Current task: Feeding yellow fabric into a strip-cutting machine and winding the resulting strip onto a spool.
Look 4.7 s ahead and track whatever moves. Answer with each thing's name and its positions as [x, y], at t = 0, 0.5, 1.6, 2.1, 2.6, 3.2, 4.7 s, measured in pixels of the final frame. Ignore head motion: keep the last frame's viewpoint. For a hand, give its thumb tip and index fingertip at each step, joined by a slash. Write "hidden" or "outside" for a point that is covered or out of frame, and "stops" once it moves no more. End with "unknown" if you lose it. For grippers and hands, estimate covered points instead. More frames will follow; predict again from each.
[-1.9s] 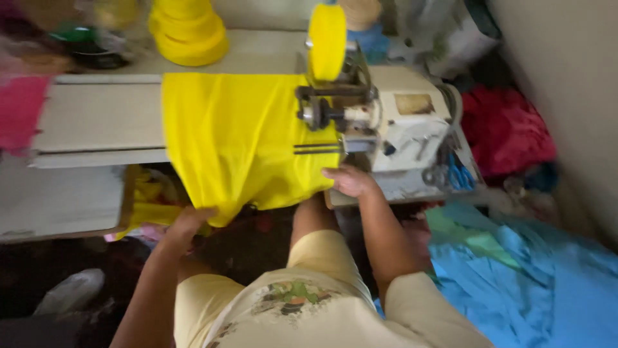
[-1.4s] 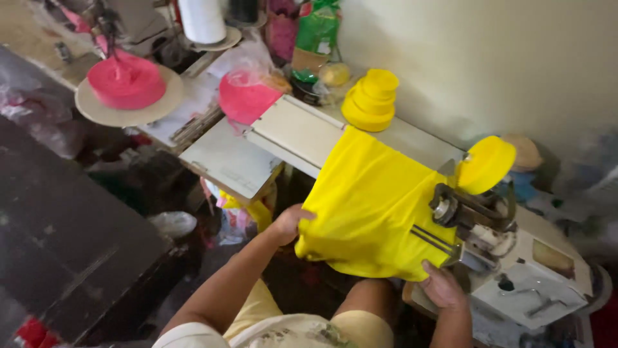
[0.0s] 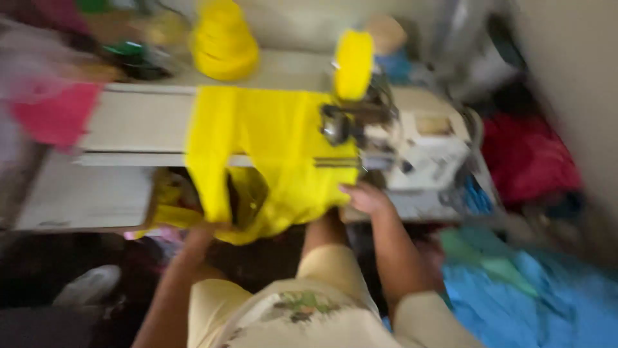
yellow fabric: [272, 159] [279, 161] [261, 153] [255, 155] [258, 153] [258, 160] [254, 159]
left hand: [226, 224]/[216, 226] [197, 206]/[200, 204] [227, 220]/[218, 216] [225, 227]/[216, 225] [213, 232]/[216, 223] [227, 224]/[216, 221] [221, 226]/[209, 224]

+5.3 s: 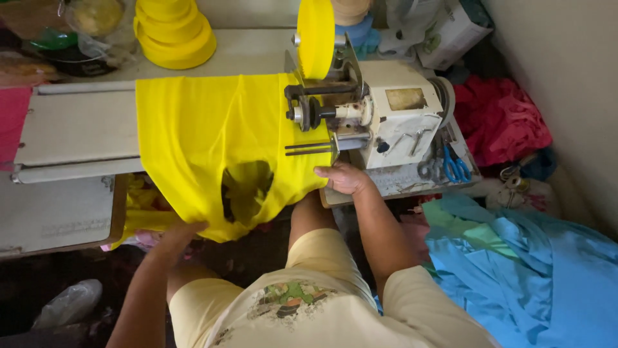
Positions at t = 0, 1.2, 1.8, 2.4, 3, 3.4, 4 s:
yellow fabric: [218, 145] [223, 154] [224, 150] [221, 152] [219, 146] [261, 144] [251, 149]
left hand: [189, 228]/[184, 219] [166, 215]/[169, 199] [179, 225]/[178, 209] [184, 226]/[173, 218] [166, 221]/[175, 201] [218, 205]/[218, 196] [213, 215]/[215, 211]
right hand: [314, 170]/[303, 164] [316, 172]/[306, 167] [314, 170]/[303, 167] [312, 170]/[301, 167] [315, 172]/[305, 169] [332, 168]/[316, 161] [320, 163]/[307, 148]

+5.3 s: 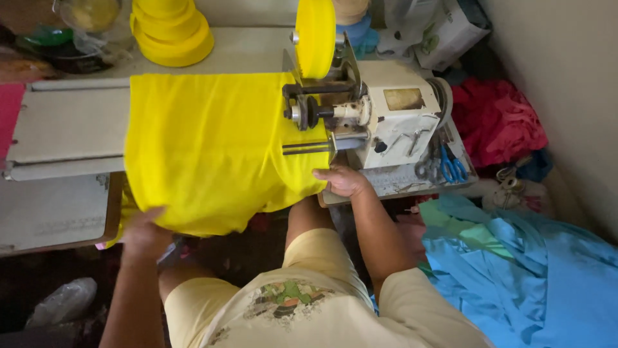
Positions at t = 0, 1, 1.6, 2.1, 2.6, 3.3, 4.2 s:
yellow fabric: [217, 151] [190, 151] [220, 163] [226, 151] [225, 151] [221, 153] [218, 151]
left hand: [170, 220]/[168, 211] [201, 222]/[190, 224] [153, 212]/[162, 202] [200, 227]/[191, 231] [166, 229]/[165, 217] [186, 235]/[175, 230] [150, 220]/[151, 202]

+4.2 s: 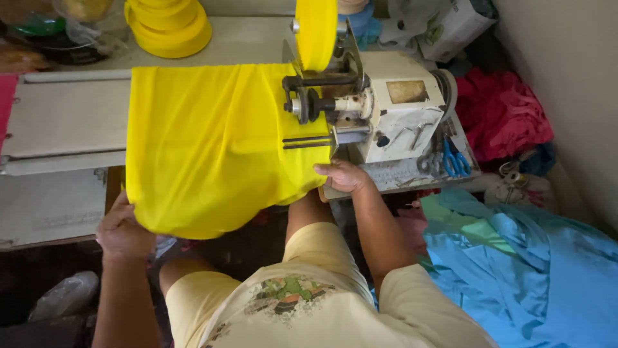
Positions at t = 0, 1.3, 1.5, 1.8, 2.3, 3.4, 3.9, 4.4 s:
yellow fabric: [216, 145] [212, 147] [209, 147] [206, 145] [201, 154] [215, 144] stops
left hand: [149, 216]/[150, 197] [189, 215]/[181, 209] [165, 226]/[164, 221] [164, 213]/[159, 214] [148, 204]/[147, 202] [191, 222]/[186, 218] [173, 217]/[167, 211] [169, 207]/[161, 206]

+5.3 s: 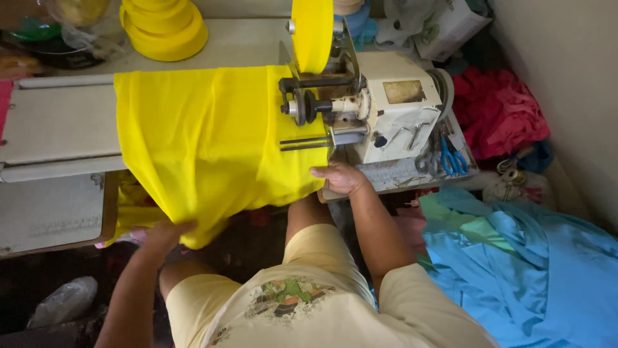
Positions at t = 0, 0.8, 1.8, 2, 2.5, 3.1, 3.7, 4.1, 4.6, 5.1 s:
yellow fabric: [212, 147] [216, 141] [186, 144] [191, 146] [205, 155] [213, 142] stops
left hand: [190, 219]/[185, 214] [197, 218]/[185, 224] [157, 209]/[154, 208] [200, 216]/[192, 217] [201, 220]/[191, 228] [186, 223]/[180, 214] [188, 224]/[182, 225] [161, 212]/[163, 213] [190, 216]/[178, 218] [166, 221]/[168, 204]

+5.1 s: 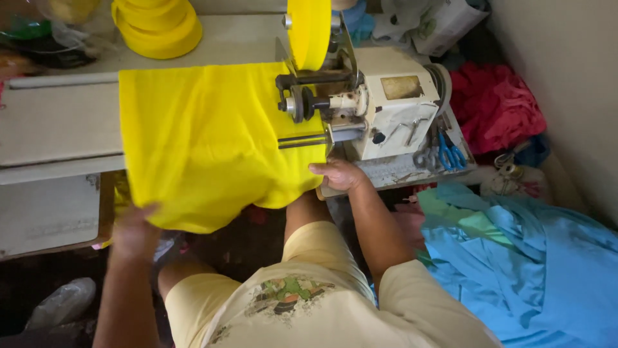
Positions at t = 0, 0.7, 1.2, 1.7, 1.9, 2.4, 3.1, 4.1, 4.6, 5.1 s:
yellow fabric: [210, 145] [211, 143] [204, 141] [199, 149] [198, 149] [197, 152] [192, 156] [106, 158] [92, 147] [51, 126]
roll of yellow fabric strip: [309, 31] [309, 31] [309, 31] [309, 31] [309, 31] [309, 31] [309, 31] [309, 31] [307, 15] outside
left hand: [163, 222]/[165, 205] [187, 215]/[175, 213] [180, 216]/[175, 200] [191, 216]/[187, 212] [211, 220]/[200, 211] [206, 237]/[203, 228] [194, 223]/[187, 226] [15, 168]/[9, 161] [106, 180]/[99, 166] [342, 40]/[352, 17]
right hand: [308, 166]/[297, 165] [308, 167]/[297, 167] [310, 165]/[299, 165] [317, 159]/[301, 161] [319, 156]/[305, 154] [318, 165]/[307, 171] [316, 160]/[319, 161] [239, 197]/[238, 197] [330, 23]/outside outside

